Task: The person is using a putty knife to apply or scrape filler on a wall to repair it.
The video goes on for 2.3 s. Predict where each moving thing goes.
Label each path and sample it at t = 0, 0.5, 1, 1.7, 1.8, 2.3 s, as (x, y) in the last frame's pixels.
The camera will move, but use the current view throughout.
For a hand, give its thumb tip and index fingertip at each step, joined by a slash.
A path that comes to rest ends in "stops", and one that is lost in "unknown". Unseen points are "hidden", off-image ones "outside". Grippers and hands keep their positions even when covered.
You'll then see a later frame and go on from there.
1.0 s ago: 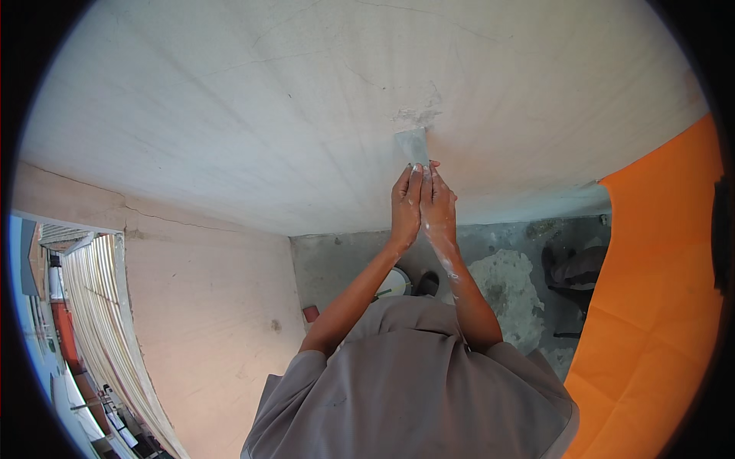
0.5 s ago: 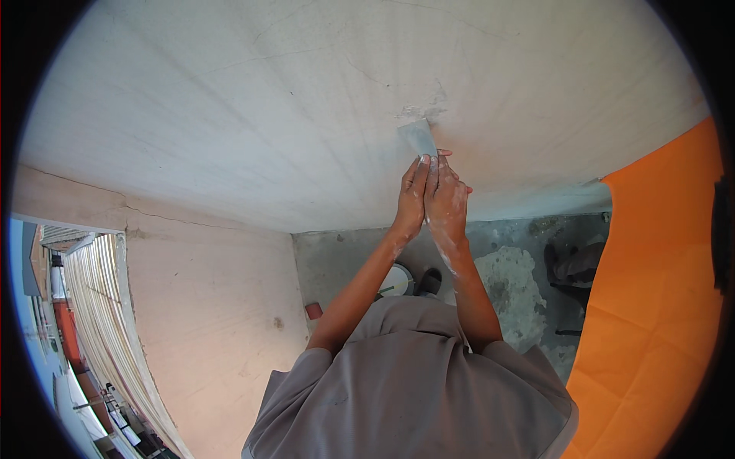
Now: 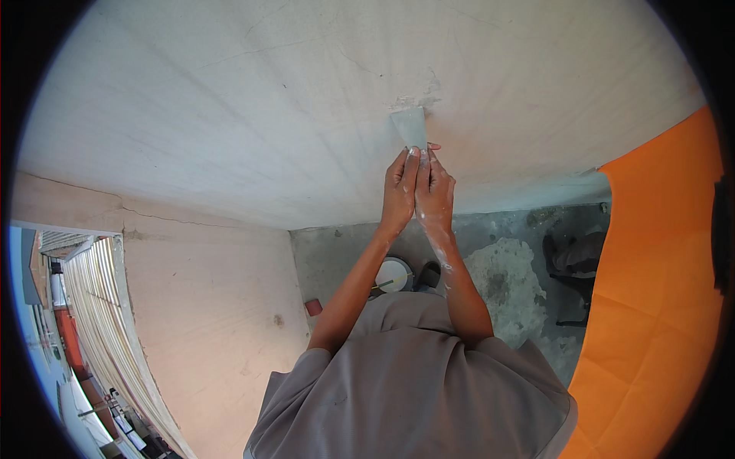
metal putty knife: (412, 131) (425, 125) (428, 121) (430, 120) (430, 121) (421, 136)
left hand: (419, 151)/(439, 152) (418, 141)/(429, 144) (419, 139)/(429, 142) (432, 139)/(449, 143) (433, 141)/(452, 144) (423, 152)/(441, 157)
right hand: (426, 155)/(420, 153) (420, 145)/(405, 150) (423, 145)/(400, 155) (435, 145)/(422, 155) (436, 149)/(426, 157) (427, 161)/(421, 160)

